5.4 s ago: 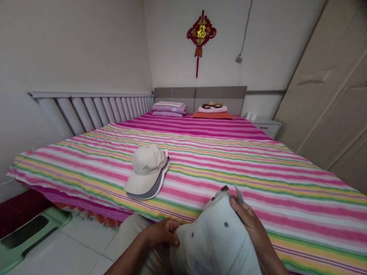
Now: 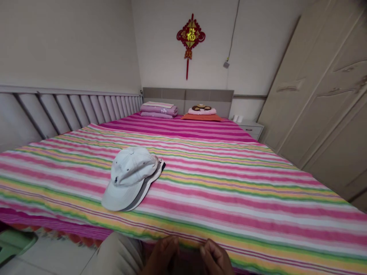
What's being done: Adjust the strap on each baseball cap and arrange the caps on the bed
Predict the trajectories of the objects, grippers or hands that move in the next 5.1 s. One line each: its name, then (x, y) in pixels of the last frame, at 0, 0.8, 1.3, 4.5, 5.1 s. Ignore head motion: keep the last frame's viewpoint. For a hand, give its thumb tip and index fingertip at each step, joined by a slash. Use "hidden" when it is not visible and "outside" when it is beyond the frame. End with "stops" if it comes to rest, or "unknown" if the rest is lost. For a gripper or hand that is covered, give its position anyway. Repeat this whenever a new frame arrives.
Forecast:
pale blue baseball cap: (130, 176) (130, 176) (130, 176) (193, 206) (202, 222)
left hand: (178, 236)/(175, 255) (175, 185)/(175, 205) (177, 180)/(175, 198) unknown

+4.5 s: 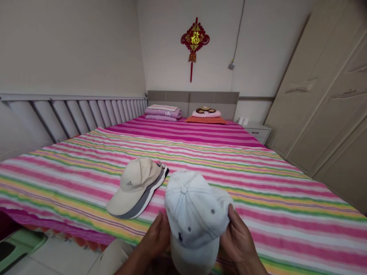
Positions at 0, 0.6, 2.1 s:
pale blue baseball cap: (196, 218) (206, 236) (199, 255)
right hand: (228, 203)/(219, 196) (235, 243)/(221, 220) (248, 223)/(242, 224)

